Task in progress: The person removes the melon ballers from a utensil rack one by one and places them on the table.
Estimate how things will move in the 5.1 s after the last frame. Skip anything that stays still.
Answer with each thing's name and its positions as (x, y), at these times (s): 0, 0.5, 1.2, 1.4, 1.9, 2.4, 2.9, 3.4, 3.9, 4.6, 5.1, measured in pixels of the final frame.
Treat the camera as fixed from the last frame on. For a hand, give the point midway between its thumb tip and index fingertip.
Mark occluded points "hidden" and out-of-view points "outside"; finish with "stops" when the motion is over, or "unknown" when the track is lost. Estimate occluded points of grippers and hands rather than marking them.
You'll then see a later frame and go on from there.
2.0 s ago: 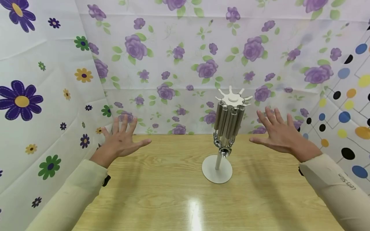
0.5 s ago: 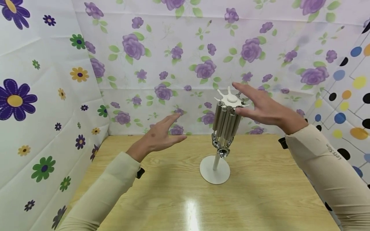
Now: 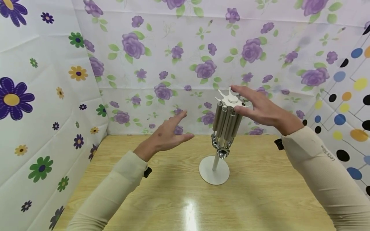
small steel melon baller: hidden hidden (218, 119) (218, 120) (217, 118) (210, 118) (199, 131) (190, 141) (186, 152) (185, 166) (186, 171)
left hand: (189, 121) (204, 119) (215, 118) (216, 118) (215, 118) (209, 117) (199, 128) (190, 138) (186, 146) (184, 160) (186, 163)

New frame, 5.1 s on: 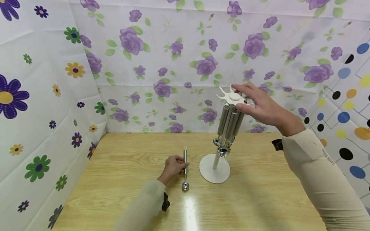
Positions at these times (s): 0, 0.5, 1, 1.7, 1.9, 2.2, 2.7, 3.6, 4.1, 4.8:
steel melon baller: (221, 124) (221, 124) (221, 124) (221, 124) (221, 124) (221, 124) (223, 124) (219, 125) (210, 124) (197, 136)
left hand: (186, 162) (185, 162) (185, 163) (192, 140) (197, 135) (207, 130) (219, 128) (217, 129) (209, 128) (197, 138)
right hand: (230, 95) (230, 95) (230, 95) (229, 95) (230, 95) (230, 95) (230, 96) (230, 95) (232, 95) (240, 95)

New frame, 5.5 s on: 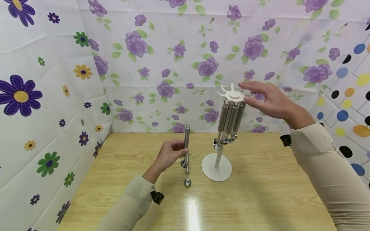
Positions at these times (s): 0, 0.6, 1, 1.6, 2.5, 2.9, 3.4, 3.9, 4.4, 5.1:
steel melon baller: (186, 146) (183, 155) (182, 157) (180, 160) (179, 164) (180, 164) (179, 166) (179, 167) stops
left hand: (187, 147) (183, 154) (181, 156) (179, 160) (179, 162) (179, 163) (179, 164) stops

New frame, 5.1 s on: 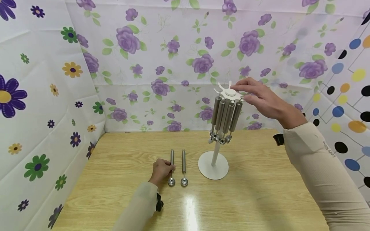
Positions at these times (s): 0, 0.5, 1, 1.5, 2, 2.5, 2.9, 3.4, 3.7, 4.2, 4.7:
large steel scoop: (214, 119) (214, 119) (214, 119) (214, 119) (214, 119) (214, 119) (214, 119) (215, 120) (215, 120) (207, 117) (197, 125)
left hand: (173, 165) (171, 165) (168, 157) (173, 147) (184, 137) (193, 131) (203, 123) (213, 117) (214, 117) (206, 115) (196, 122)

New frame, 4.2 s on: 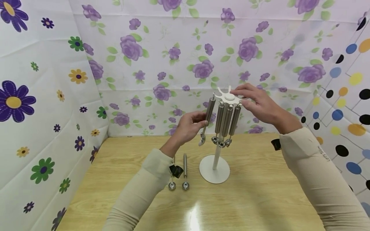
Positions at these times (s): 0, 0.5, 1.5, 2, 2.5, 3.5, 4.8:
large steel scoop: (207, 120) (197, 128) (181, 154) (172, 162) (165, 168) (162, 174) (161, 173)
left hand: (206, 119) (197, 126) (182, 149) (173, 155) (167, 161) (163, 166) (163, 169)

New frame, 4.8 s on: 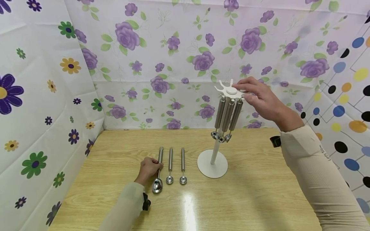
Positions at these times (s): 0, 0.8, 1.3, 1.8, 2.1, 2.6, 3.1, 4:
left hand: (160, 164) (158, 156) (164, 150) (171, 143) (181, 135) (199, 124) (215, 120) (208, 121)

